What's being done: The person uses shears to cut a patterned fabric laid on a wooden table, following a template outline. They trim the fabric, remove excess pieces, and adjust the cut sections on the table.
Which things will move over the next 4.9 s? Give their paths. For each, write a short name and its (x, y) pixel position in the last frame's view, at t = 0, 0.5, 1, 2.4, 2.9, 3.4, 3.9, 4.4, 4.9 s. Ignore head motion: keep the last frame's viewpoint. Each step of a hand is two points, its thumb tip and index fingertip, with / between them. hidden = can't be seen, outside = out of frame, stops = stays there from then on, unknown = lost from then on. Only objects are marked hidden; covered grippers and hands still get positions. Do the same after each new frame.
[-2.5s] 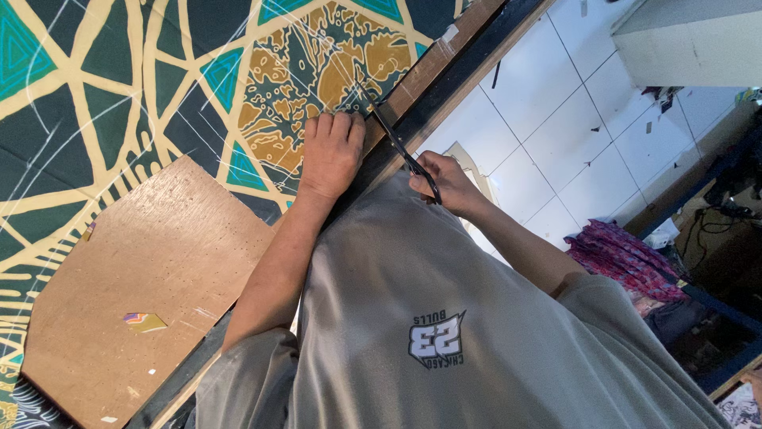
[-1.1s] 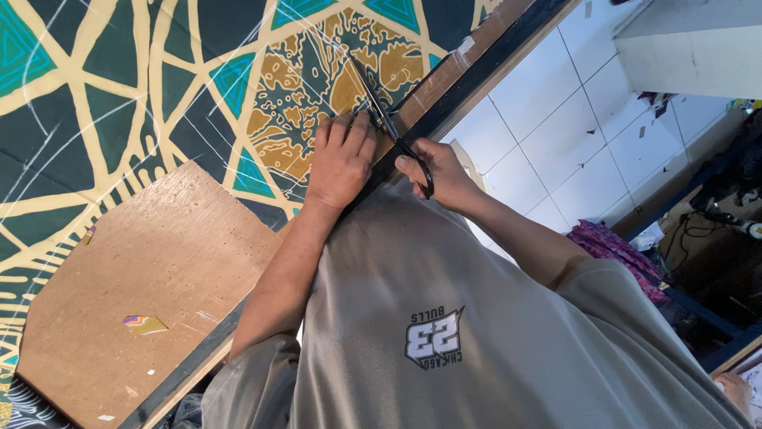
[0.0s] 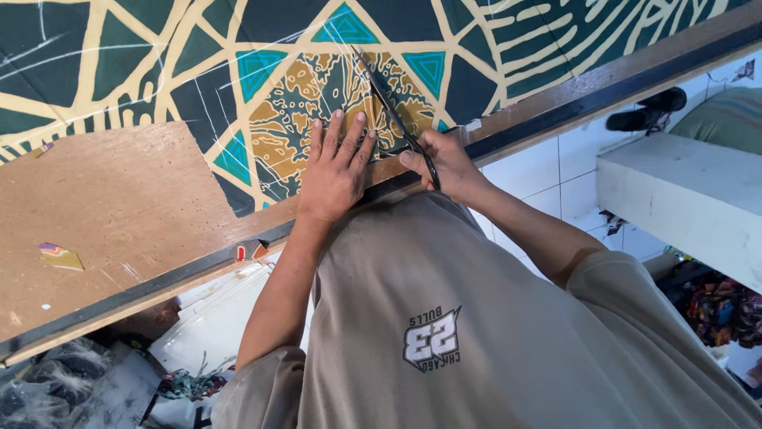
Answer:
black tailor's shears: (400, 122) (395, 111) (385, 96) (427, 121) (424, 122) (404, 133) (380, 148) (324, 174) (278, 217)
narrow patterned fabric scrap: hidden hidden hidden (320, 182) (322, 184) (323, 180) (326, 183) (324, 180) (397, 193)
left hand: (363, 163)/(372, 131) (365, 164)/(374, 132) (367, 168)/(374, 133) (373, 179)/(364, 161) (371, 180)/(362, 164) (371, 179)/(362, 167) (376, 180)/(363, 166) (380, 179)/(374, 168) (402, 202)/(400, 199)
right hand: (401, 155)/(412, 159) (399, 145)/(411, 152) (393, 128)/(406, 137) (471, 137)/(476, 107) (460, 139)/(473, 107) (431, 147)/(443, 127) (406, 162)/(419, 144) (344, 188)/(358, 164) (329, 227)/(331, 192)

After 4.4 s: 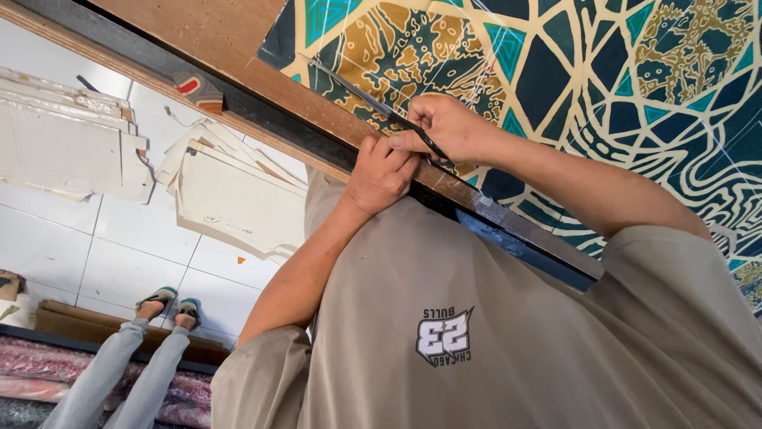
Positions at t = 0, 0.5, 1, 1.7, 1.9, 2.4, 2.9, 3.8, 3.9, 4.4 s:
black tailor's shears: (388, 113) (324, 99) (546, 124) (560, 80) (559, 73) (552, 68) (538, 55) outside outside outside
narrow patterned fabric scrap: (363, 117) (409, 190) (349, 125) stops
left hand: (411, 166)/(418, 153) (416, 200)/(412, 197) (451, 124)/(464, 105) (455, 126)/(457, 115) (457, 131)/(457, 117) (476, 83)/(502, 51) (484, 80)/(502, 49) (481, 85)/(497, 60) stops
right hand: (392, 142)/(418, 138) (355, 157)/(386, 133) (554, 151)/(554, 167) (570, 117)/(574, 115) (576, 116)/(583, 103) (570, 110)/(579, 101) (555, 94)/(569, 90) (494, 31)/(519, 27) (492, 23)/(515, 25) (479, 11)/(502, 15)

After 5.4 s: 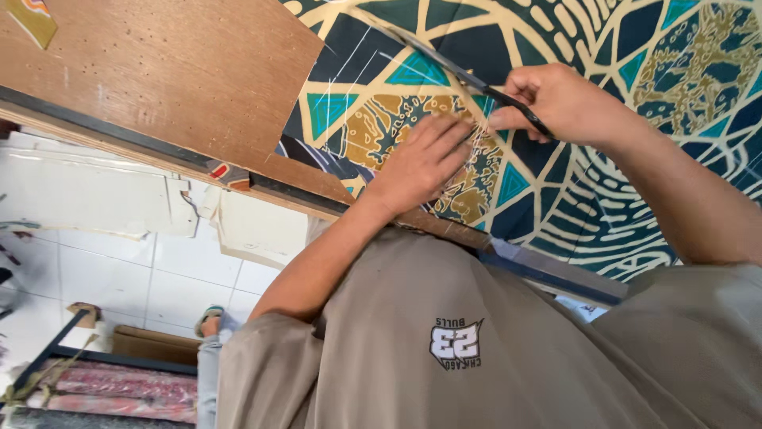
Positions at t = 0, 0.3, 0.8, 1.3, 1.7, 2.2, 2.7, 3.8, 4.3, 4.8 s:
black tailor's shears: (474, 81) (487, 192) (346, 229) (331, 199) (334, 210) (327, 196) (323, 176) (301, 148) (306, 132) (317, 111)
left hand: (445, 166)/(468, 140) (290, 162)/(299, 138) (290, 140)/(303, 126) (301, 147)/(319, 133) (300, 148)/(319, 136) (298, 150)/(316, 138) (300, 146)/(320, 136) (292, 120)/(296, 111) stops
right hand: (493, 120)/(517, 118) (495, 239)/(500, 240) (340, 267)/(345, 268) (311, 234)/(324, 231) (310, 246)/(323, 237) (304, 223)/(318, 224) (304, 207)/(313, 215) (270, 170)/(279, 175) (279, 151)/(282, 156) (295, 131)/(291, 138)

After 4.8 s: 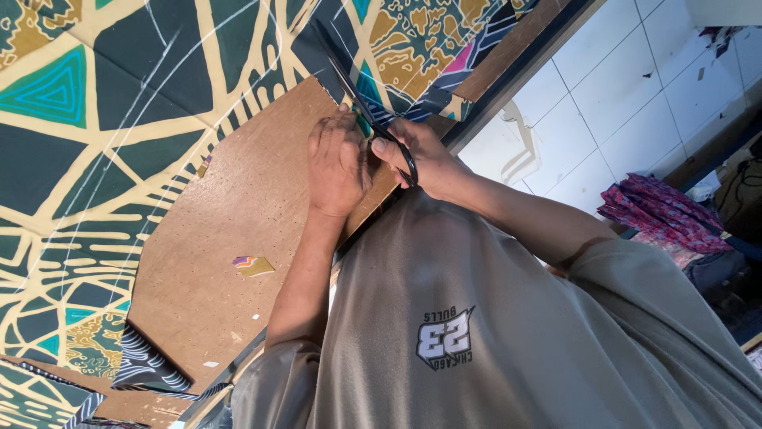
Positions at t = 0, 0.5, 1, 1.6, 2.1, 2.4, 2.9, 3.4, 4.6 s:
black tailor's shears: (367, 114) (360, 102) (489, 138) (647, 30) outside outside outside outside outside
small gold and teal fabric piece: (402, 36) (402, 36) (402, 36) (402, 36) (413, 5) (414, 5) (367, 24) (399, 3) (420, 1)
left hand: (365, 142)/(358, 132) (365, 140)/(356, 128) (291, 128)/(255, 114) (502, 101)/(503, 86) (505, 17)/(501, 2) (506, 12)/(502, 6) (385, 78)/(389, 85) (466, 33)/(460, 38) (283, 36)/(235, 31)
right hand: (378, 142)/(381, 148) (368, 133)/(375, 138) (481, 174)/(497, 172) (649, 77)/(649, 88) outside outside outside (601, 22)/(618, 19) outside

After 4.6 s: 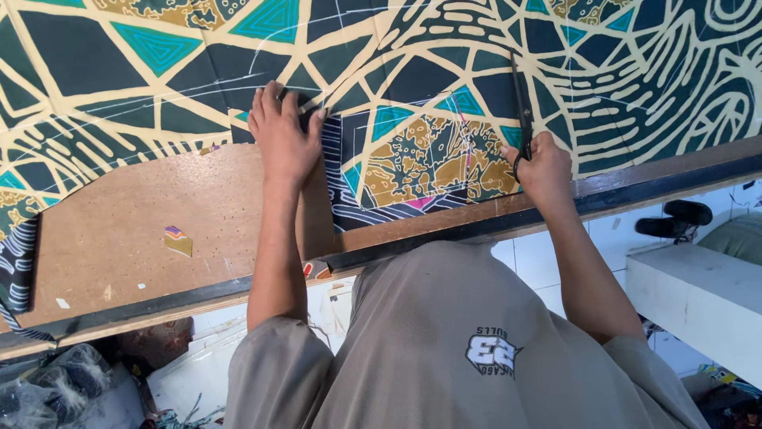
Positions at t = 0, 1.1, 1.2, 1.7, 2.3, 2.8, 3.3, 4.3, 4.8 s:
black tailor's shears: (523, 117) (515, 145) (520, 169) (598, 236) (619, 222) (617, 240) (590, 229) (580, 209) (585, 196)
left hand: (321, 113)/(295, 91) (365, 147)/(355, 116) (410, 160)/(408, 134) (562, 196)/(575, 178) (577, 191)/(573, 182) (565, 191)/(568, 182) (573, 186)/(579, 176) (572, 184)/(587, 168) (571, 182)/(588, 167)
right hand: (503, 151)/(531, 158) (500, 181)/(524, 187) (509, 202)/(525, 208) (594, 270)/(600, 273) (624, 258)/(627, 257) (636, 272)/(626, 275) (604, 257)/(593, 263) (581, 241)/(585, 247) (586, 222)/(587, 230)

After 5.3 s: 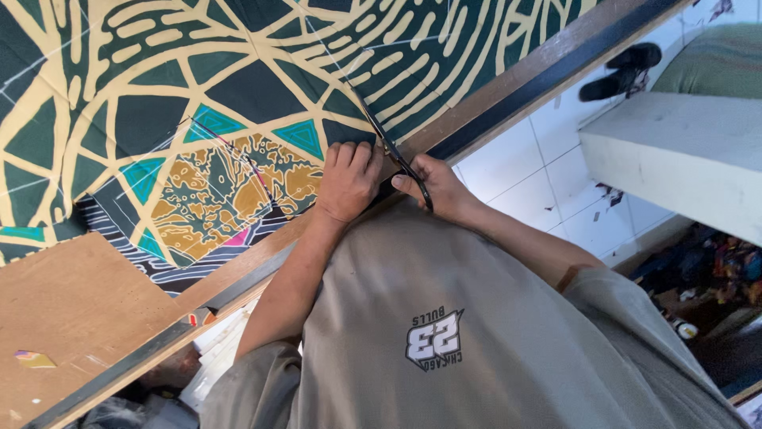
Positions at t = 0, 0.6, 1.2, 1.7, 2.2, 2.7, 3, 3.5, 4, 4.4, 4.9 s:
black tailor's shears: (391, 148) (375, 126) (361, 103) (330, 60) (315, 37) outside outside outside outside outside outside
left hand: (376, 168)/(380, 140) (379, 167)/(377, 141) (378, 174)/(385, 152) (379, 174)/(383, 155) (379, 171)/(382, 159) (376, 170)/(376, 160) (376, 165)/(376, 157) (373, 168)/(373, 161) (375, 169)/(374, 165) stops
right hand: (396, 178)/(411, 182) (386, 155)/(396, 166) (373, 130)/(379, 145) (342, 87)/(354, 107) (323, 61)/(340, 82) (279, 2)/(304, 34) outside outside outside outside outside

